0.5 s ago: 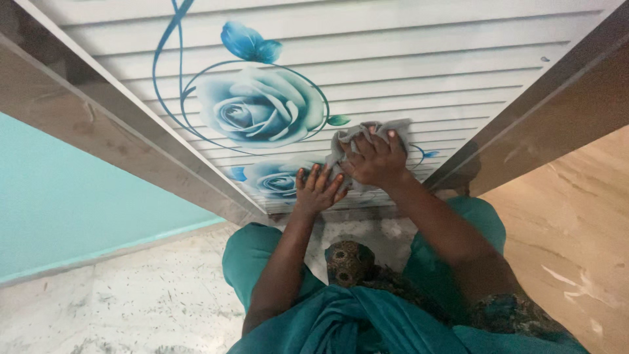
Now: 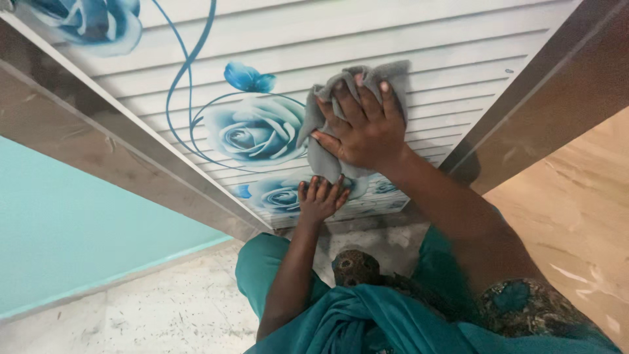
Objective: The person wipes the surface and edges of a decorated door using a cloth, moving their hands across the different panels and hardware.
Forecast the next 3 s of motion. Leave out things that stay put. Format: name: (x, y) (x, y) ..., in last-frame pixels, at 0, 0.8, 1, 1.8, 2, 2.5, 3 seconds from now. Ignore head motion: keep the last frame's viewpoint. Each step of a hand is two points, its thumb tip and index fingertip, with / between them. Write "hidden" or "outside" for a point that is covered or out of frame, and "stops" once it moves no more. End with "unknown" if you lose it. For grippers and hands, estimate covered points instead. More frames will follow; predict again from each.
grey cleaning cloth: (352, 120) (477, 45) (499, 40) (596, 95) (564, 114) (510, 113) (441, 140)
left hand: (347, 190)/(341, 176) (346, 187)/(339, 175) (358, 181)/(351, 166) (432, 114)/(437, 82) (435, 122)/(434, 83) (446, 130)/(437, 85) (448, 134)/(437, 87)
right hand: (319, 134)/(319, 95) (440, 28)/outside (509, 24)/outside (573, 101)/outside (543, 117)/(603, 94) (463, 126)/(534, 91) (390, 157)/(409, 126)

